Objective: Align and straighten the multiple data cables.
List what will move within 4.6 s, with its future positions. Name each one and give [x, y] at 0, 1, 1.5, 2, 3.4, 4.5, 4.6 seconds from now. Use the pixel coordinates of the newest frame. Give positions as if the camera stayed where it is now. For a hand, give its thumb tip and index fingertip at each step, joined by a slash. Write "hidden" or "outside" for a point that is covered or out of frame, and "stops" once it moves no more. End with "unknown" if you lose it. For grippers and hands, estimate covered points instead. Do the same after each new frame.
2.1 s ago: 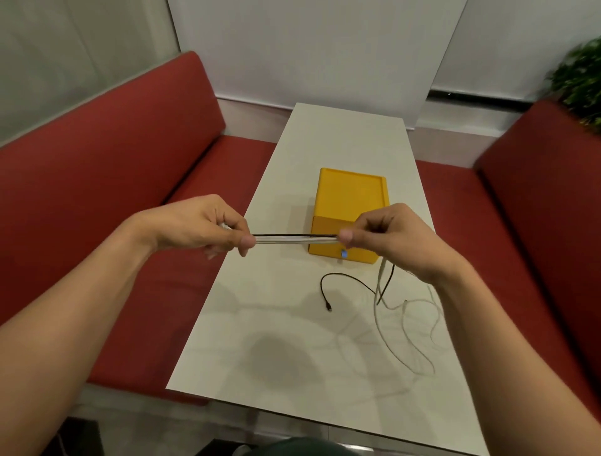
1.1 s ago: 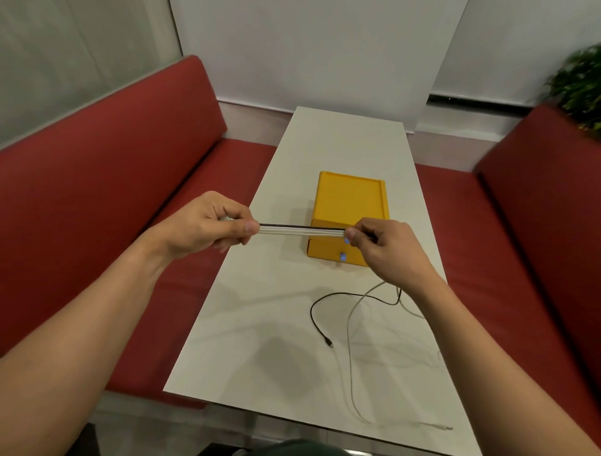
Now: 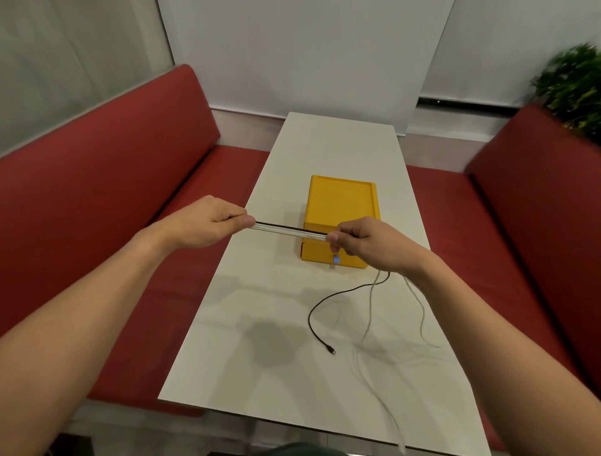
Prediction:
bundle of black and white data cables: [310, 234] [333, 213] [313, 220] [335, 228] [332, 245] [341, 224] [343, 223]
left hand: [257, 217]/[222, 230] [286, 219]/[282, 239] [238, 209]/[231, 228] [259, 219]/[235, 242] [253, 239]/[224, 256] [311, 237]/[309, 261] [312, 228]/[318, 251]
right hand: [329, 233]/[334, 254] [358, 206]/[360, 223] [343, 219]/[348, 238] [382, 210]/[394, 241] [366, 239]/[369, 256] [360, 209]/[366, 227] [363, 209]/[370, 229]

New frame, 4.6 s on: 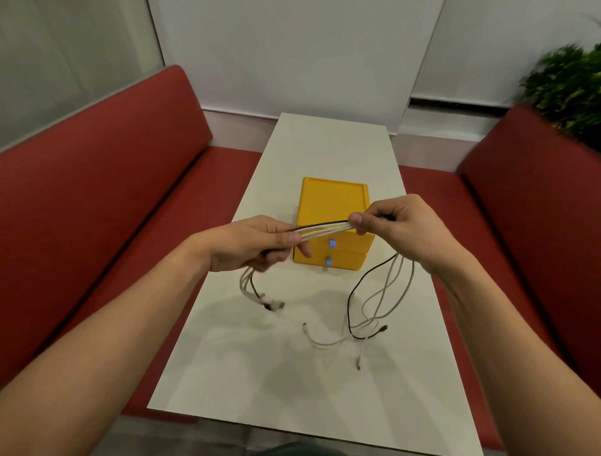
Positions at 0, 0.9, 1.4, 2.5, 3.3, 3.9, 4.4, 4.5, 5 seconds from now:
bundle of black and white data cables: [332, 228] [330, 233] [312, 228] [318, 235] [316, 233] [307, 236] [321, 224] [321, 223] [317, 236]
left hand: [301, 232]/[308, 255] [272, 222]/[254, 239] [261, 192]/[244, 223] [273, 207]/[231, 236] [272, 229]/[263, 234] [248, 238]/[246, 260] [306, 228]/[311, 258] [309, 226]/[310, 253] [293, 228]/[274, 249]
right hand: [352, 213]/[359, 233] [356, 230]/[356, 254] [331, 205]/[361, 246] [336, 217]/[372, 254] [347, 231]/[346, 242] [340, 224]/[335, 234] [333, 215]/[332, 226] [332, 215]/[332, 226] [338, 236]/[335, 252]

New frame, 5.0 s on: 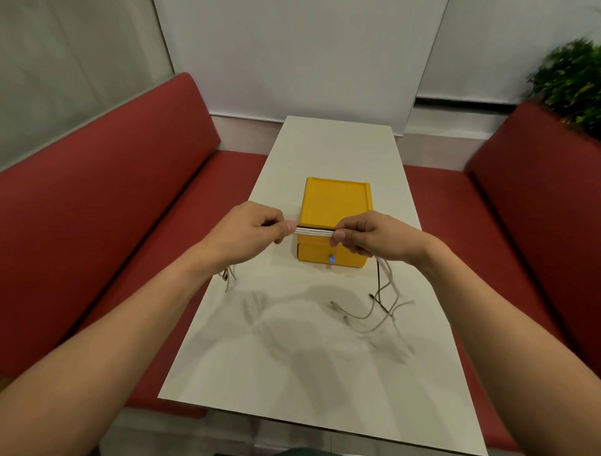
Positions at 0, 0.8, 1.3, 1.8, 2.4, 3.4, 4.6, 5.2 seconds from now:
bundle of black and white data cables: [316, 231] [320, 227] [314, 231] [313, 230] [320, 234] [325, 236] [300, 233] [306, 237]
left hand: [292, 224]/[275, 243] [290, 211]/[276, 232] [303, 217]/[288, 236] [303, 214]/[288, 229] [294, 218]/[277, 234] [296, 221]/[262, 242] [274, 220]/[250, 240] [266, 229]/[247, 247]
right hand: [337, 231]/[335, 246] [357, 244]/[352, 246] [322, 238]/[316, 221] [325, 232]/[313, 236] [348, 237]/[347, 249] [363, 225]/[379, 247] [328, 221]/[351, 248] [351, 238]/[351, 247]

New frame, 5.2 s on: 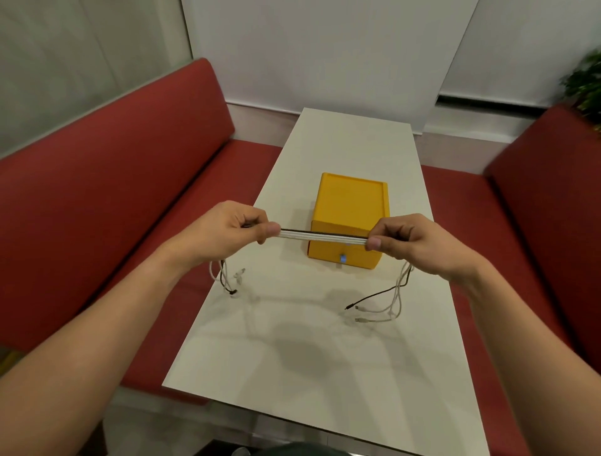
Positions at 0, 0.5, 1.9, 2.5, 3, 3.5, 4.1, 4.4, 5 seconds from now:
bundle of black and white data cables: [322, 237] [314, 239] [331, 231] [357, 247] [327, 238] [345, 234] [323, 230] [327, 232] [325, 255]
left hand: [281, 226]/[261, 243] [287, 231]/[289, 252] [293, 223]/[275, 237] [325, 251]/[298, 275] [289, 227]/[269, 248] [312, 226]/[288, 245] [283, 213]/[260, 233] [290, 229]/[277, 239] [290, 258]/[279, 274]
right hand: [369, 241]/[369, 250] [343, 237]/[349, 248] [370, 237]/[378, 247] [408, 219]/[425, 244] [389, 222]/[392, 243] [396, 219]/[400, 237] [371, 236]/[377, 251] [372, 233]/[371, 241] [365, 247]/[368, 260]

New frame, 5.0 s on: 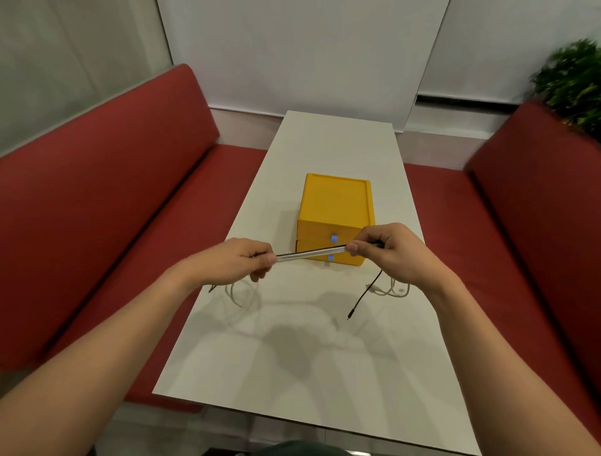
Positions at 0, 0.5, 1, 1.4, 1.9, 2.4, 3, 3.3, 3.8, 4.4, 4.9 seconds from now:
bundle of black and white data cables: [310, 253] [341, 254] [336, 253] [330, 249] [328, 237] [339, 239] [322, 229] [325, 229] [310, 232] [357, 241] [358, 244]
left hand: [276, 257]/[266, 274] [333, 247]/[328, 267] [316, 248]/[305, 262] [303, 241]/[292, 257] [297, 229]/[284, 244] [302, 235]/[288, 250] [295, 215]/[266, 231] [298, 220]/[274, 235] [281, 226]/[274, 241] [350, 240]/[350, 248] [348, 238]/[339, 249]
right hand: [349, 243]/[352, 255] [352, 253]/[358, 264] [366, 259]/[370, 260] [370, 257]/[376, 256] [385, 237]/[391, 251] [404, 208]/[420, 247] [388, 219]/[408, 253] [391, 217]/[407, 245] [376, 236]/[379, 243] [374, 242]/[382, 249] [375, 252]/[383, 255]

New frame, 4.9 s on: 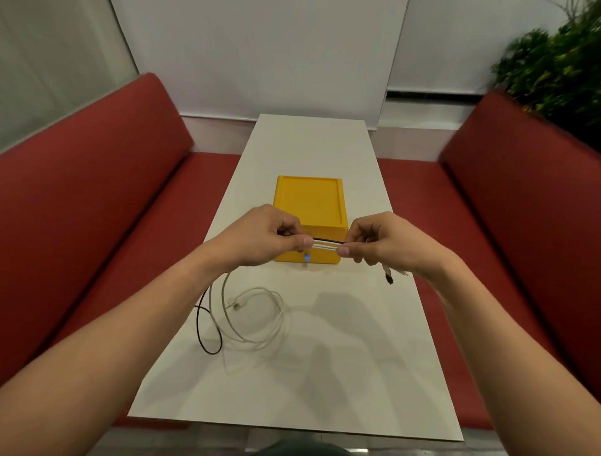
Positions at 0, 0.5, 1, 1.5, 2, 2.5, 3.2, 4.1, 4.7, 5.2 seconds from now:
bundle of black and white data cables: [321, 244] [309, 240] [300, 230] [296, 225] [300, 224] [304, 233] [303, 237] [300, 236] [294, 226] [295, 221]
left hand: [311, 239]/[303, 250] [295, 236]/[285, 248] [283, 226]/[274, 238] [280, 220]/[265, 232] [281, 220]/[272, 231] [288, 226]/[279, 236] [293, 237]/[281, 249] [262, 244]/[245, 265] [241, 232]/[221, 254] [236, 223]/[218, 248]
right hand: [339, 250]/[347, 252] [343, 241]/[347, 248] [344, 233]/[357, 240] [350, 234]/[350, 235] [361, 234]/[358, 235] [364, 257]/[361, 246] [334, 235]/[339, 244] [419, 185]/[431, 211] [436, 182]/[444, 209] [429, 194]/[436, 221]

